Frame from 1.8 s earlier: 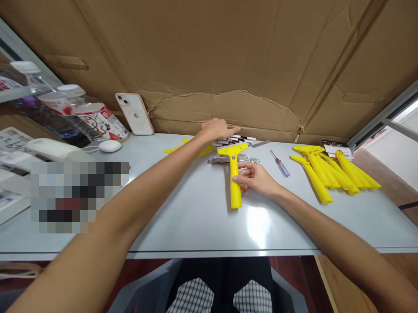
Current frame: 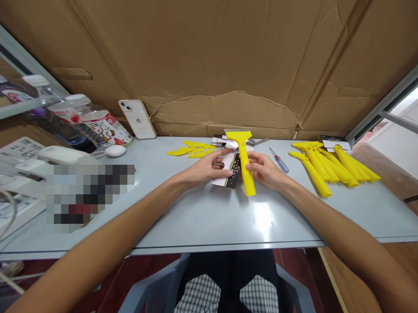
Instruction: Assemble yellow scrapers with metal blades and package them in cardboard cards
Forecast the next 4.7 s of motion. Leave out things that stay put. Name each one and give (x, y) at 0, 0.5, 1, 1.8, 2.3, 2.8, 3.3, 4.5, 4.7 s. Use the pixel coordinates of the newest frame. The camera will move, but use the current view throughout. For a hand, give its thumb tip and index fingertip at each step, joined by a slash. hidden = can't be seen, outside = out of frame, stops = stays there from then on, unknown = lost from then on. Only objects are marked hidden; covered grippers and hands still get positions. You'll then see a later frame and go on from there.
yellow scraper with fitted blade: (245, 160) (250, 152) (261, 143) (267, 138) (266, 139) (260, 146) (263, 150) (218, 187) (219, 187)
black and white cardboard card: (226, 170) (227, 164) (231, 158) (239, 166) (239, 166) (238, 167) (234, 166) (234, 169) (230, 165)
left hand: (234, 175)/(237, 152) (230, 159)/(219, 152) (228, 161)/(224, 164) (234, 172)/(232, 177) (232, 176)/(233, 174) (240, 171)/(235, 168) (239, 168)/(231, 159) (240, 169)/(230, 150) (237, 165)/(224, 149)
right hand: (243, 167)/(240, 158) (247, 157)/(249, 151) (256, 146)/(259, 143) (262, 139)/(268, 141) (260, 140)/(268, 142) (248, 153)/(254, 149) (242, 159)/(248, 156) (241, 159)/(238, 166) (243, 155)/(239, 157)

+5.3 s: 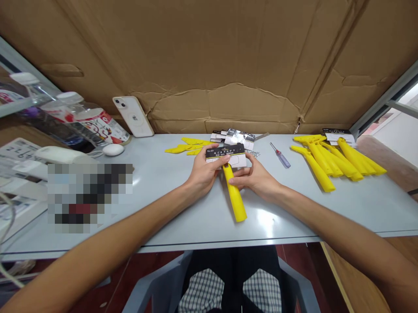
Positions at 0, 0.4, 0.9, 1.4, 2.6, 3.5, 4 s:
yellow scraper with fitted blade: (232, 183) (236, 182) (241, 188) (244, 200) (240, 195) (240, 195) (241, 201)
black and white cardboard card: (226, 156) (223, 155) (223, 165) (230, 172) (238, 169) (238, 169) (234, 170)
left hand: (232, 155)/(219, 145) (226, 153)/(217, 145) (224, 165)/(227, 159) (232, 172)/(238, 163) (216, 196)/(215, 177) stops
right hand: (226, 181)/(237, 153) (231, 182)/(241, 146) (238, 187)/(228, 169) (242, 178)/(239, 181) (256, 186)/(260, 166) (255, 188)/(261, 170) (232, 182)/(236, 176)

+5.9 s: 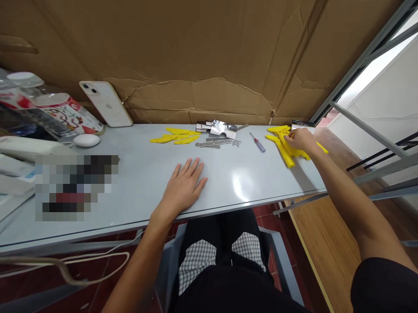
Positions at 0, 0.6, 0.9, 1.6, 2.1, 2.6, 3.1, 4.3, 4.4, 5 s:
yellow scraper handle: hidden (278, 123) (222, 134) (223, 164) (223, 162) (226, 162) (226, 173) (223, 176) stops
left hand: (205, 178)/(202, 164) (205, 177)/(205, 164) (213, 139)/(209, 123) (215, 150)/(215, 143) (215, 147)/(214, 138) (193, 131)/(192, 128) (208, 145)/(209, 144) (199, 139)/(198, 140) (200, 139)/(199, 139) (215, 143)/(207, 140)
right hand: (286, 136)/(290, 139) (278, 128)/(282, 127) (221, 142)/(227, 128) (214, 153)/(223, 161) (216, 150)/(217, 148) (222, 143)/(224, 146) (219, 155)/(221, 154) (229, 146)/(230, 147) (233, 141)/(233, 142) (227, 135)/(229, 141)

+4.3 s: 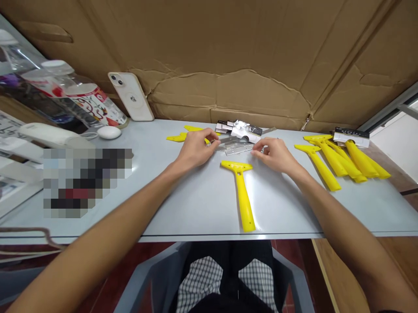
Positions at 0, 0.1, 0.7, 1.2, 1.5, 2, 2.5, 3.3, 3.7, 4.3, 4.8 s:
yellow scraper handle: (242, 191) (242, 191) (242, 191) (242, 191) (242, 191) (242, 191) (241, 192) (242, 178) (244, 178) (242, 182) (240, 183)
metal scraper blade: (229, 141) (230, 141) (242, 147) (241, 146) (241, 143) (239, 145) (239, 145) (239, 144) (239, 144) (238, 150) (238, 149)
left hand: (218, 142)/(217, 142) (220, 141)/(218, 141) (237, 148)/(227, 144) (236, 145)/(227, 145) (233, 138)/(228, 149) (233, 139)/(219, 153) (226, 168)/(225, 164) (233, 146)/(231, 145) (235, 147)/(233, 146) (233, 147)/(229, 142) (233, 147)/(224, 139)
right hand: (252, 152)/(253, 154) (257, 147)/(257, 149) (253, 140)/(253, 148) (251, 152)/(250, 144) (250, 143)/(255, 152) (250, 146)/(254, 152) (250, 153)/(252, 151) (252, 146)/(251, 145) (252, 145)/(250, 144) (246, 150)/(248, 149) (245, 152)/(247, 147)

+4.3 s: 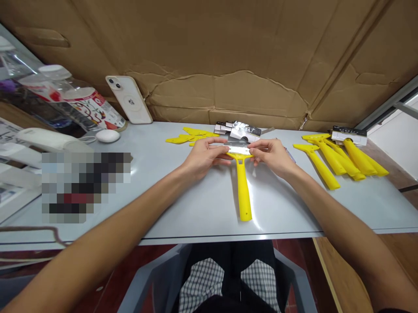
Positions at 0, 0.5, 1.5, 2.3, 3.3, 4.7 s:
yellow plastic clamp plate: (178, 139) (178, 139) (178, 139) (178, 139) hidden (237, 146)
right hand: (245, 151)/(247, 150) (244, 153)/(247, 147) (246, 151)/(247, 144) (246, 151)/(250, 147) (250, 146)/(255, 143) (245, 152)/(249, 148)

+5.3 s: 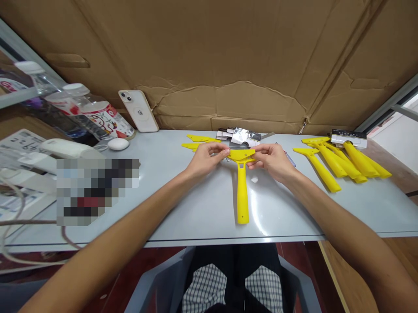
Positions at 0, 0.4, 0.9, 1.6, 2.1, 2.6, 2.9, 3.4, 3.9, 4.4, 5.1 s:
yellow scraper handle: (242, 186) (241, 187) (243, 189) (239, 189) (240, 186) (242, 187) (242, 188) (238, 191) (238, 192) (239, 193) (242, 200)
metal scraper blade: (242, 153) (242, 153) (241, 154) (239, 153) (239, 152) (239, 152) (239, 154) (241, 160) (241, 161) (241, 161) (245, 164)
yellow plastic clamp plate: (241, 154) (241, 155) (240, 158) (238, 159) (239, 157) (239, 158) (239, 161) (239, 165) (240, 166) (240, 166) (244, 169)
left hand: (237, 152)/(230, 152) (237, 152)/(231, 154) (235, 156)/(229, 152) (234, 157)/(220, 149) (236, 153)/(230, 157) (230, 155)/(230, 160) (232, 158)/(229, 162) (230, 163)/(229, 165) (231, 163)/(230, 166) (231, 164)/(230, 167) (234, 165)/(237, 170)
right hand: (248, 155)/(248, 152) (247, 155)/(248, 152) (247, 157)/(245, 154) (247, 149)/(245, 152) (244, 156)/(247, 149) (245, 157)/(248, 149) (246, 158)/(248, 153) (273, 152)/(266, 153) (270, 155)/(263, 156) (267, 158)/(263, 159) (263, 151)/(261, 153)

